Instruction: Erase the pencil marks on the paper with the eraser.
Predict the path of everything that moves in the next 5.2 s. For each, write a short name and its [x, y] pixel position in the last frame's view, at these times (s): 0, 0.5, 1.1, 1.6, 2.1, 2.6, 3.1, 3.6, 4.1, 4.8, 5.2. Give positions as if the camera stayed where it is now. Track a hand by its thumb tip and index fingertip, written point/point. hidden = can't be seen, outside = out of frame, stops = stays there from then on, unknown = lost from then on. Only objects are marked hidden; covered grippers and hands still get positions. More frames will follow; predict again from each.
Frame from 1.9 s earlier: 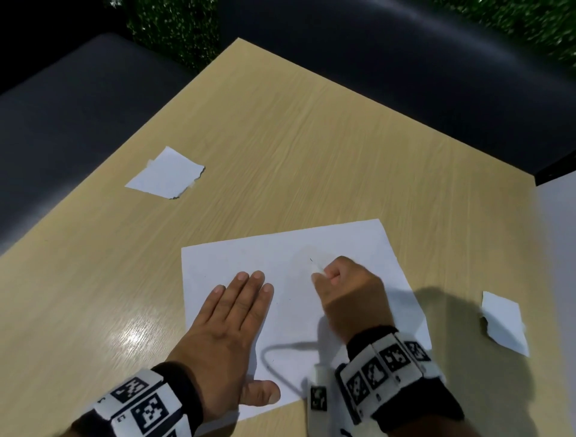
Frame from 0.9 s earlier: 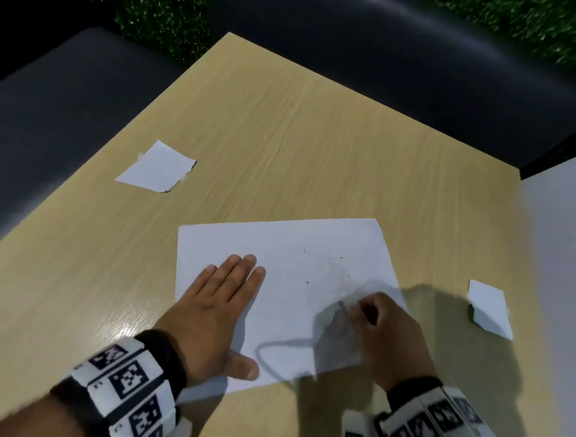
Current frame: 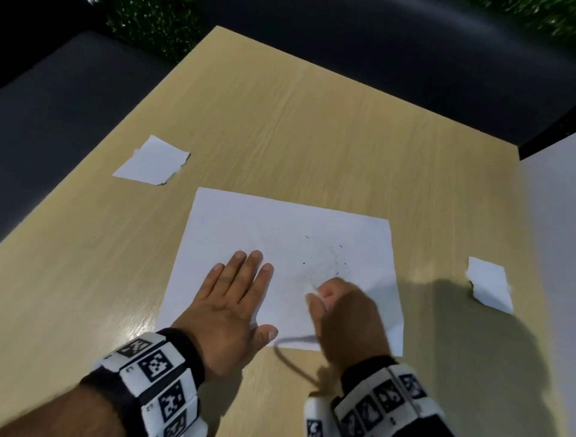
white eraser: [313, 291] [338, 268] [293, 288] [323, 251] [341, 240] [354, 252] [324, 285] [298, 303] [332, 307] [320, 321] [298, 315]
right hand: [311, 286]/[316, 294] [338, 265]/[346, 280] [290, 288]/[299, 297] [320, 252]/[329, 263] [342, 234]/[348, 245] [350, 250]/[358, 263] [318, 281]/[327, 295] [293, 298]/[302, 305] [332, 300]/[337, 315] [314, 321]/[323, 336] [293, 319]/[302, 325]

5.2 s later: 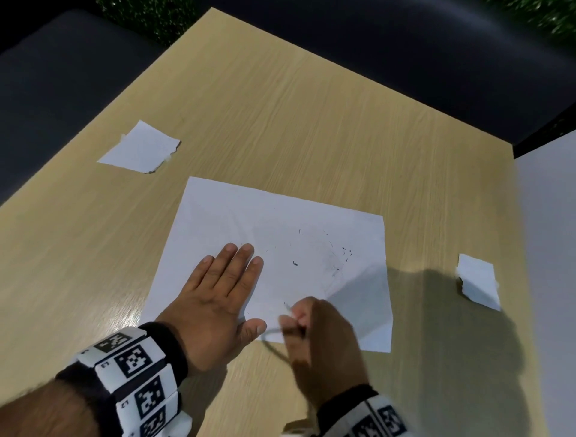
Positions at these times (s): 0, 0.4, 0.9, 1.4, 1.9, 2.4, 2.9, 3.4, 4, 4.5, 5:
white eraser: [289, 309] [279, 302] [345, 312] [292, 321] [316, 310] [292, 314] [288, 296] [319, 289] [336, 273] [319, 273] [349, 289]
left hand: [263, 317]/[252, 265] [262, 318]/[250, 266] [253, 293]/[260, 233] [291, 344]/[269, 253] [288, 342]/[268, 251] [280, 345]/[261, 251] [290, 343]/[261, 248] [285, 347]/[255, 263] stops
right hand: [284, 312]/[292, 318] [270, 304]/[279, 313] [349, 291]/[345, 308] [280, 328]/[288, 332] [311, 305]/[322, 321] [282, 315]/[292, 326] [282, 296]/[292, 305] [312, 288]/[322, 302] [330, 269]/[340, 284] [316, 271]/[325, 280] [332, 275]/[340, 289]

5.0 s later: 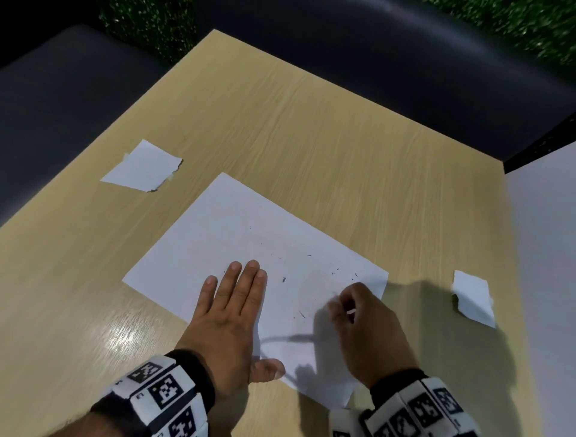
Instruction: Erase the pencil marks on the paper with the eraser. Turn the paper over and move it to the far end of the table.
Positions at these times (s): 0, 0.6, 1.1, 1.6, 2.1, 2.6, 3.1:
white sheet of paper: [265, 281] [265, 290] [273, 285] [273, 285] [283, 293] [312, 244] [348, 206]
white eraser: [347, 309] [345, 312] [381, 302] [423, 247] [427, 254] stops
dark eraser shavings: [315, 284] [315, 284] [315, 284] [315, 284] [315, 284] [352, 283] [334, 283]
left hand: [284, 370]/[254, 283] [267, 310]/[256, 326] [233, 248]/[221, 260] [225, 239]/[190, 207] [221, 244]/[208, 220] [222, 199]/[229, 193] [238, 178]/[254, 160]
right hand: [331, 294]/[338, 308] [323, 304]/[332, 319] [358, 301]/[355, 307] [417, 247]/[421, 236] [374, 283]/[377, 276] [436, 257]/[448, 262] [484, 268]/[493, 284]

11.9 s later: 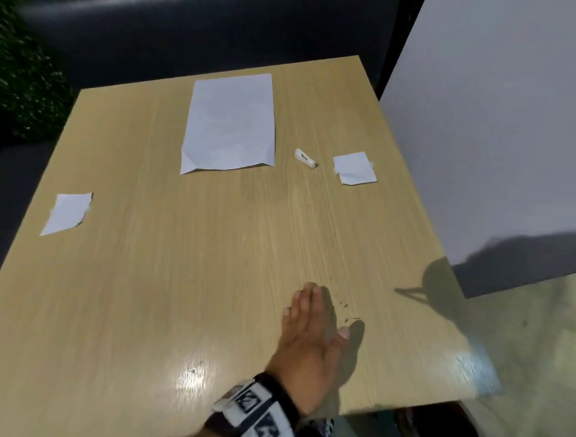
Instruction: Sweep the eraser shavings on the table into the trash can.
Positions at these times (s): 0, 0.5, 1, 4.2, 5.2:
dark eraser shavings: hidden [340, 315] hidden [367, 357] [363, 423]

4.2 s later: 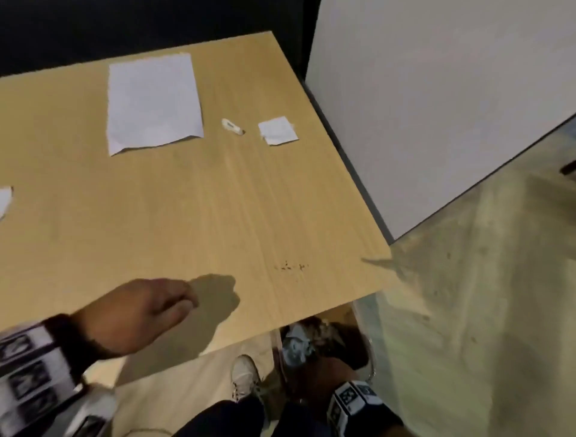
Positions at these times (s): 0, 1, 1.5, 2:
dark eraser shavings: [291, 266] [293, 314] hidden hidden
metal-rimmed trash can: [324, 347] [285, 363] [293, 361] [303, 367]
left hand: [195, 303]/[202, 308] [297, 293]/[309, 263] [299, 291]/[314, 271] [315, 325]/[324, 296]
right hand: [297, 378]/[304, 369] [265, 397]/[282, 395] [258, 388]/[280, 388] [256, 393]/[271, 386]

